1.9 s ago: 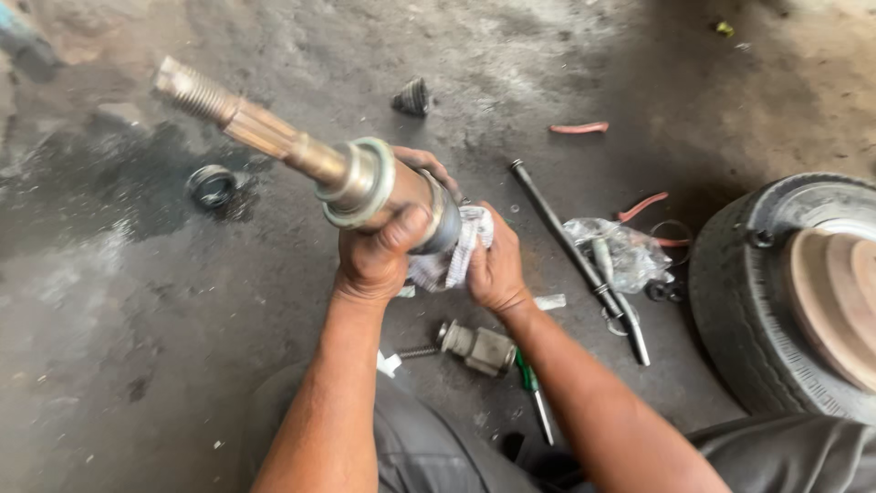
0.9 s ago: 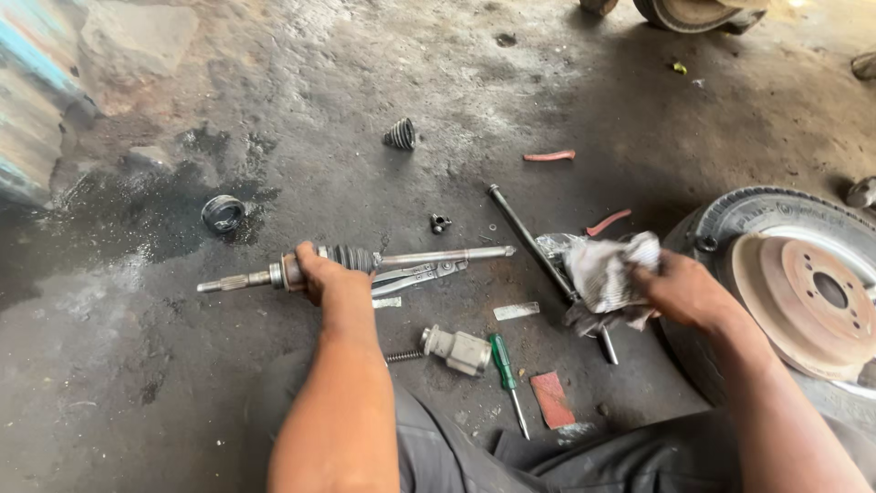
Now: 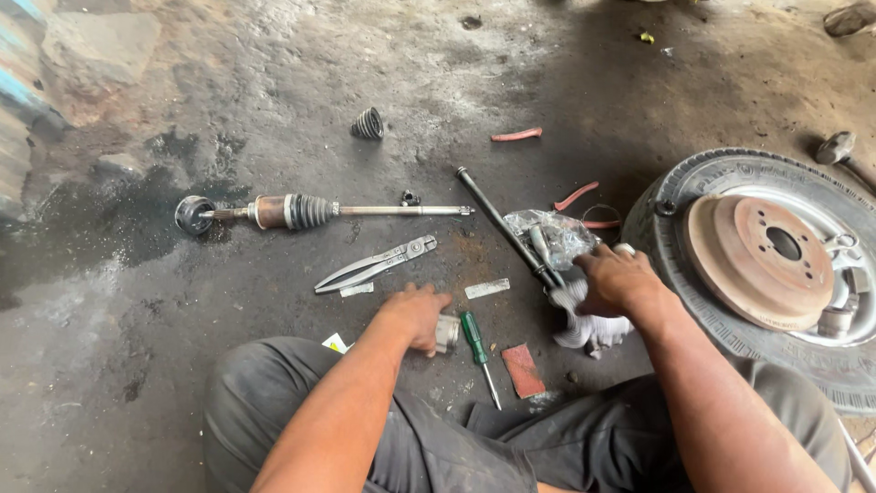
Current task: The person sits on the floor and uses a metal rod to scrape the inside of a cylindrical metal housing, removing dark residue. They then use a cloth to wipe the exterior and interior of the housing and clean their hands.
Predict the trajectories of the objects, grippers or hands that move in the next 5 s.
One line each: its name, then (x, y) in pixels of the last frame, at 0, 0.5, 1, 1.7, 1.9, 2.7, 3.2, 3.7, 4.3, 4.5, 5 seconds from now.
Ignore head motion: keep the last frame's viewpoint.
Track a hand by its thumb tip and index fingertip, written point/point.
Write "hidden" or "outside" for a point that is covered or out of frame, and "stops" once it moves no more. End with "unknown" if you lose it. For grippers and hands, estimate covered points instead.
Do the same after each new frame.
dirty white cloth: (591, 319) (582, 253) stops
cylindrical metal joint housing: (445, 331) (441, 231) (457, 241) (466, 232) (470, 233) (469, 239) (474, 245) (428, 206) (416, 189) (413, 185) (428, 187)
flat metal scraper strip: (487, 288) (479, 284) (519, 245) (480, 217) (480, 223) (481, 242) (481, 254) (487, 219) (494, 208) (493, 214) (507, 210)
left hand: (427, 358)/(445, 306) (463, 254)/(440, 200) (449, 253)/(464, 209) (444, 248)/(466, 199) (444, 245)/(468, 202) (441, 246)/(469, 209) (456, 240)/(479, 208) (434, 214)/(419, 180) (424, 196)/(401, 164) (423, 191)/(399, 162) (437, 195)/(414, 165)
right hand: (575, 308)/(574, 260) (493, 290)/(490, 274) (523, 251)/(528, 249) (498, 231)/(489, 211) (494, 232)/(490, 221) (491, 242)/(497, 241) (480, 254)/(477, 269) (493, 220)/(486, 234) (495, 206)/(503, 226) (488, 215)/(507, 235) (496, 218)/(498, 217)

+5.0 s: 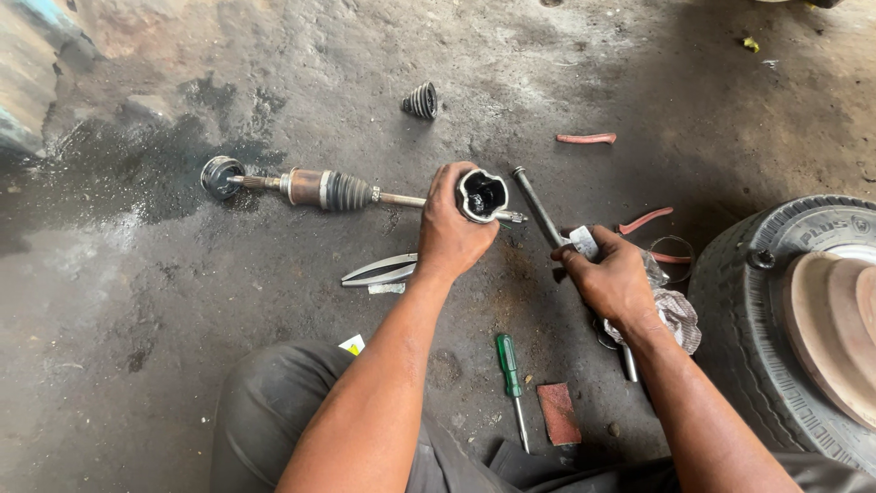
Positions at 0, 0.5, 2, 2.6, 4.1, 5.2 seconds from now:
cylindrical metal joint housing: (480, 196) (501, 206) (521, 220) (529, 225) (525, 240) (525, 243)
flat metal scraper strip: (578, 245) (569, 239) (564, 232) (564, 224) (550, 240) hidden
left hand: (497, 215)/(476, 176) (514, 223)/(501, 183) (519, 237)/(531, 190) (531, 234)/(541, 191) (536, 270)/(543, 222) (529, 266)/(546, 221)
right hand: (563, 253)/(563, 250) (556, 249)/(561, 245) (581, 236)/(573, 262) (572, 243)/(579, 231) (568, 277)/(557, 243) (573, 288)/(553, 247)

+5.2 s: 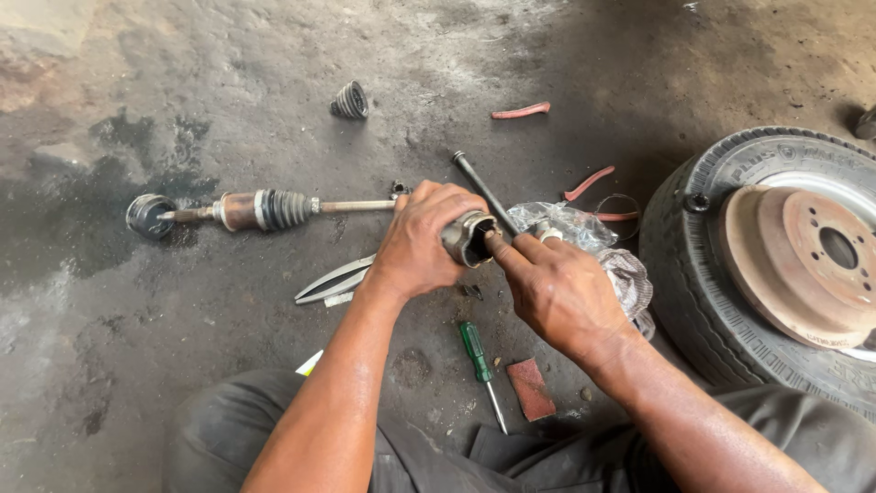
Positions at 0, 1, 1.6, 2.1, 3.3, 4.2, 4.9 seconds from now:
cylindrical metal joint housing: (468, 237) (458, 221) (477, 234) (474, 233) (481, 233) (490, 245) (469, 227)
flat metal scraper strip: hidden (516, 232) (505, 239) (486, 248) (505, 244) hidden (494, 228)
left hand: (477, 259)/(484, 211) (471, 227)/(465, 185) (467, 239)/(488, 204) (478, 239)/(486, 199) (486, 234)/(492, 201) (483, 246)/(507, 214) (486, 234)/(477, 195)
right hand: (519, 276)/(493, 237) (535, 246)/(525, 237) (506, 245)/(515, 248) (496, 258)/(503, 275) (517, 255)/(522, 268) (510, 258)/(511, 278) (501, 244)/(518, 246)

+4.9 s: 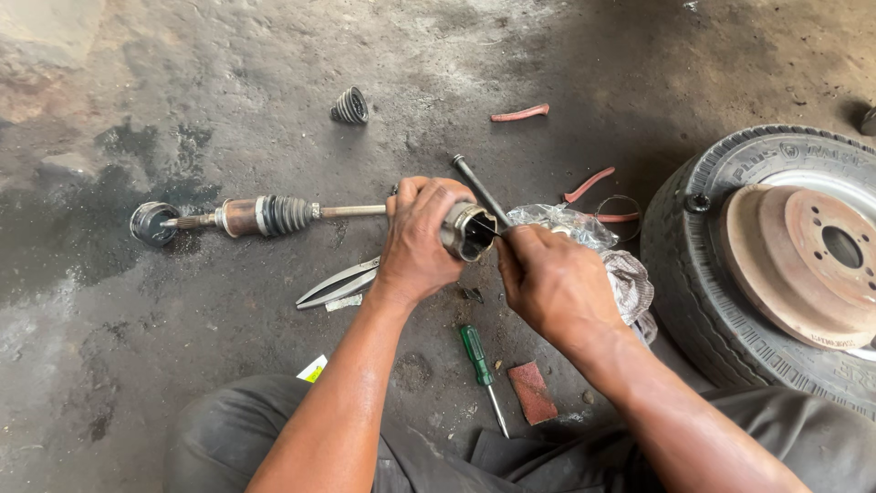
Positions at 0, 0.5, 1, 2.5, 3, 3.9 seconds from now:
cylindrical metal joint housing: (467, 230) (474, 243) (441, 205) (510, 291) (503, 288) (472, 248)
flat metal scraper strip: (490, 230) (501, 228) (510, 227) (525, 261) (525, 254) (493, 203)
left hand: (484, 237)/(473, 198) (472, 253)/(489, 216) (454, 226)/(435, 174) (485, 327)/(511, 272) (478, 326)/(502, 273) (470, 287)/(478, 228)
right hand: (497, 246)/(514, 248) (488, 260)/(498, 261) (532, 236)/(523, 251) (523, 250)/(543, 247) (546, 205)/(553, 235) (514, 222)/(499, 206)

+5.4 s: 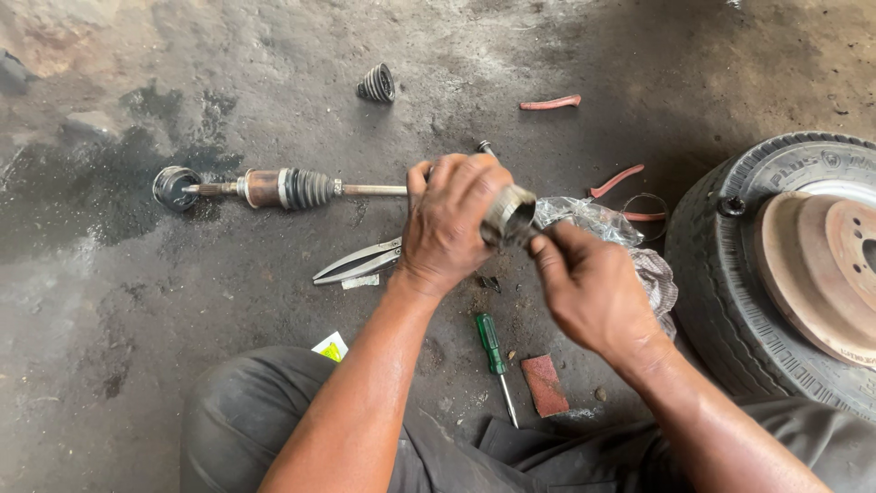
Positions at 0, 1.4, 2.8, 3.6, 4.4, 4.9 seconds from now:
cylindrical metal joint housing: (505, 215) (501, 229) (505, 234) (503, 224) (506, 240) (500, 225)
left hand: (512, 216)/(509, 171) (485, 239)/(515, 195) (485, 231)/(513, 196) (491, 238)/(510, 191) (492, 241)/(520, 204) (501, 235)/(508, 189)
right hand: (540, 246)/(544, 261) (535, 254)/(543, 254) (527, 256)/(527, 260) (546, 248)/(545, 234) (518, 263)/(520, 273) (538, 248)/(546, 253)

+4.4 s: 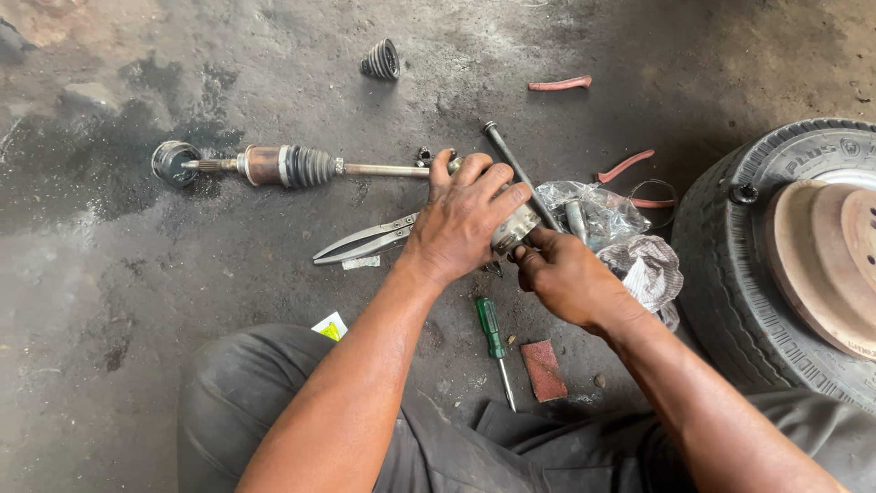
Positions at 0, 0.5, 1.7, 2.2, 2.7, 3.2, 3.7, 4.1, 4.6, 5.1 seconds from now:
cylindrical metal joint housing: (511, 229) (505, 212) (506, 205) (477, 184) (455, 167) (454, 164) (465, 174) (476, 185) (475, 186) (487, 186)
flat metal scraper strip: hidden (529, 225) (517, 220) (542, 201) (539, 202) (528, 210) (535, 224) (533, 225) (521, 209) (557, 193)
left hand: (497, 229)/(526, 191) (506, 223)/(514, 176) (504, 227)/(510, 173) (487, 218)/(476, 165) (469, 196)/(456, 151) (469, 192)/(456, 149) (476, 203)/(465, 159) (482, 219)/(471, 168) (482, 221)/(471, 169) (505, 219)/(494, 156)
right hand: (523, 252)/(525, 263) (543, 237)/(552, 242) (525, 226)/(525, 246) (557, 214)/(537, 211) (546, 198)/(544, 229) (529, 210)/(554, 236) (527, 232)/(531, 227) (534, 237)/(533, 221) (537, 209)/(534, 227) (586, 206)/(571, 196)

